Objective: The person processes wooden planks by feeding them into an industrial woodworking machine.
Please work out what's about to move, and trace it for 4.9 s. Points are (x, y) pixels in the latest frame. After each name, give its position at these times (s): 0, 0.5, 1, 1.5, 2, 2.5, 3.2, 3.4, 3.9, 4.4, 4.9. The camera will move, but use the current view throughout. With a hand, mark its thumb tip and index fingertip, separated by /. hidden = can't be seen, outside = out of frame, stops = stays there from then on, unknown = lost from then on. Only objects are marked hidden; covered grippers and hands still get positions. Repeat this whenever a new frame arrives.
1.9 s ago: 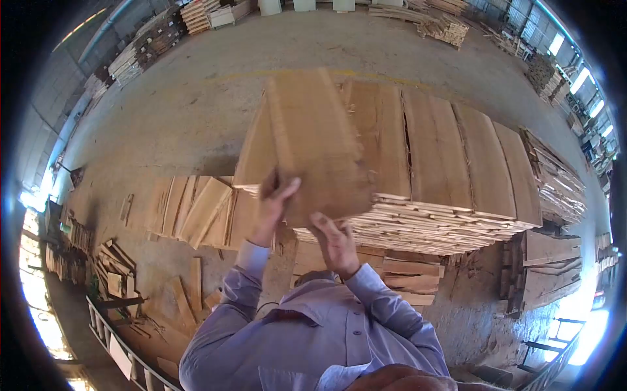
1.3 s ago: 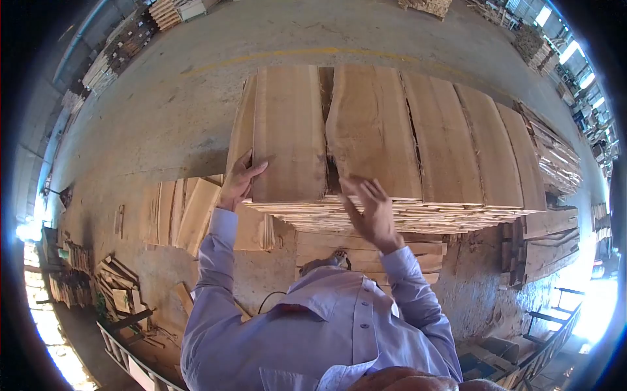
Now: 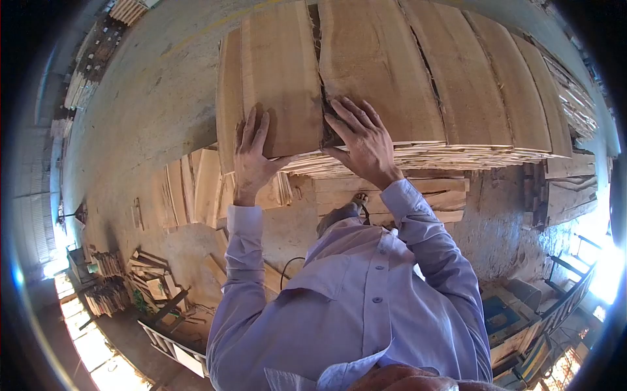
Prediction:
narrow short wooden plank: (433, 185) (433, 185) (433, 185) (433, 185) (433, 185) (447, 191) (467, 246) (491, 248) (527, 221) (244, 95) (217, 99)
left hand: (293, 153)/(269, 113) (305, 156)/(276, 113) (427, 224)/(433, 208) (405, 220)/(403, 213) (413, 197)/(407, 195) (427, 192)/(425, 194) (443, 265)/(438, 260) (437, 275)/(437, 254) (456, 291)/(472, 245) (293, 210)/(233, 179) (235, 138)/(201, 134)
right hand: (329, 149)/(333, 116) (356, 187)/(359, 166) (411, 261)/(412, 263) (395, 273)/(403, 273) (411, 262)/(420, 264) (412, 260)/(420, 263) (466, 248)/(458, 239) (493, 254)/(486, 241) (529, 240)/(511, 209) (399, 196)/(384, 182) (402, 186)/(393, 178)

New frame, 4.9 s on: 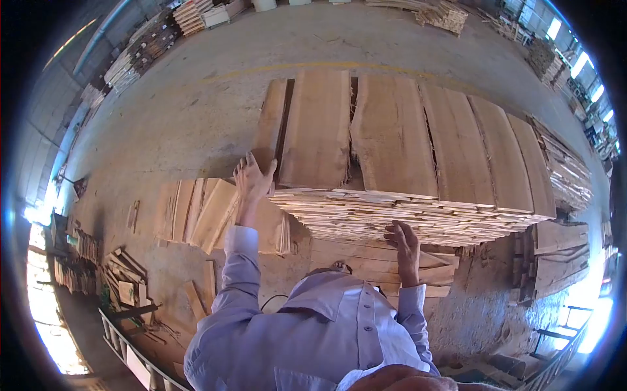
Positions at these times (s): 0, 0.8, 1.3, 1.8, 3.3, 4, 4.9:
narrow short wooden plank: (269, 127) (274, 132) (277, 128) (273, 137) (285, 132) stops
left hand: (272, 163)/(247, 150) (273, 158)/(255, 145) (278, 149)/(256, 130) (307, 75)/(295, 65) (347, 193)/(362, 159) (442, 243)/(448, 236) outside
right hand: (400, 227)/(393, 223) (383, 229)/(379, 224) (398, 242)/(395, 237) (401, 275)/(399, 273) (388, 334)/(384, 335) (387, 339)/(383, 341) (417, 355)/(416, 349)

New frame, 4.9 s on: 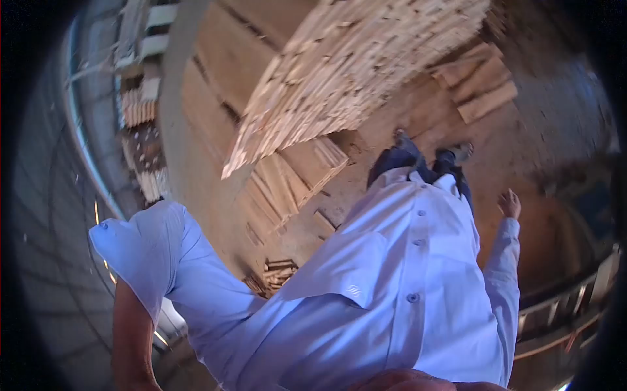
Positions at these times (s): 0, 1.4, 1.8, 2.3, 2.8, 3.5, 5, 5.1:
left hand: outside (563, 162)/(553, 110) (471, 121)/(458, 113) (510, 107)/(498, 100) (546, 86)/(538, 85) (570, 80)/(564, 80) unknown
right hand: (509, 192)/(504, 184) (481, 223)/(477, 222) (518, 224)/(513, 222) (523, 210)/(518, 209) (575, 208)/(571, 207) (592, 174)/(588, 177) unknown

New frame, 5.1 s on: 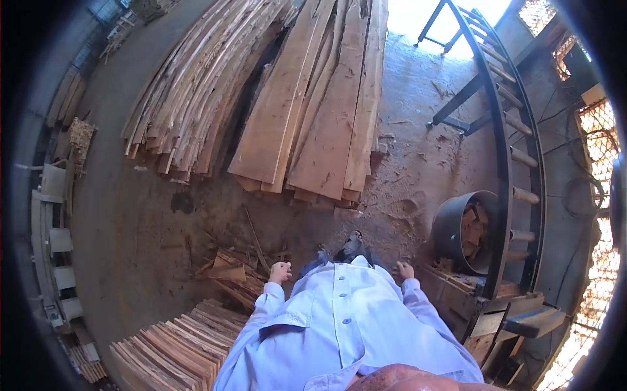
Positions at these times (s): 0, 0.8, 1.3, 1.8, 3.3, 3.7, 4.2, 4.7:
long tapered wooden plank: (334, 112) (334, 112) (334, 112) (324, 133) (324, 82) (321, 86) (364, 125) (385, 164)
left hand: (289, 262)/(290, 266) (283, 216)/(284, 222) (286, 183)/(290, 190) (311, 179)/(315, 192) (298, 165)/(300, 172) (283, 184)/(288, 188) (338, 246)/(347, 260) (351, 199)/(347, 208)
right hand: (396, 261)/(395, 264) (403, 248)/(401, 250) (361, 228)/(363, 231) (347, 242)/(348, 247) (320, 172)/(309, 169) (305, 189)/(296, 187) (352, 250)/(357, 246) (381, 294)/(386, 291)

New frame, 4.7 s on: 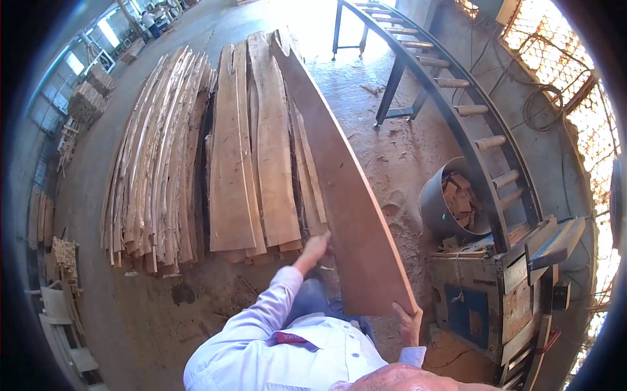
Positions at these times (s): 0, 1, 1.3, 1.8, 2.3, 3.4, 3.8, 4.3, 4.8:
long tapered wooden plank: (343, 186) (328, 145) (338, 157) (338, 180) (377, 215) (489, 229) (504, 213) (515, 230) (503, 202)
left hand: (328, 232)/(329, 241) (306, 156)/(316, 161) (322, 181)/(337, 187) (318, 204)/(337, 215) (314, 192)/(325, 206) (467, 211)/(454, 210) (478, 177)/(468, 179) (490, 148)/(483, 151) (516, 179)/(505, 183)
right hand: (394, 306)/(398, 300) (373, 309)/(375, 305) (389, 309)/(389, 307) (421, 378)/(418, 374) outside outside (495, 373)/(488, 370) (534, 338)/(526, 329) (546, 329)/(543, 331)

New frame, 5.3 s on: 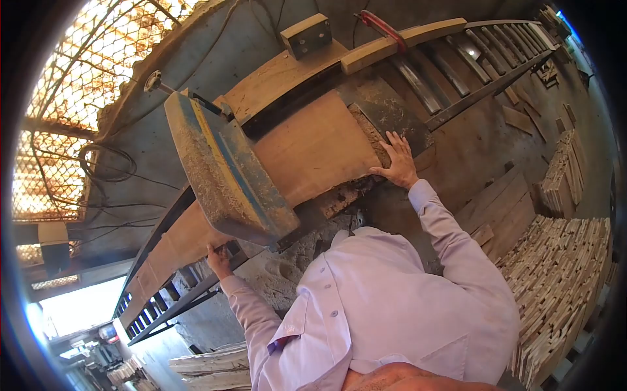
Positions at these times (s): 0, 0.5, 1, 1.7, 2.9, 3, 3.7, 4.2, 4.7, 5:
long tapered wooden plank: (201, 223) (197, 228) (191, 235) (196, 233) (182, 250) (175, 253) (157, 256) (151, 256) (246, 203) (245, 204)
left hand: (206, 243)/(210, 239) (205, 239)/(207, 237) (206, 245)/(214, 249) (193, 258)/(202, 264) (197, 240)/(204, 260) (198, 238)/(205, 260) (196, 254)/(204, 275) (190, 250)/(197, 272) (184, 243)/(188, 265) (183, 243)/(187, 266)
right hand: (372, 171)/(383, 140) (364, 160)/(366, 139) (357, 160)/(367, 151) (311, 210)/(305, 197) (400, 118)/(412, 108) (399, 117)/(412, 107) stops

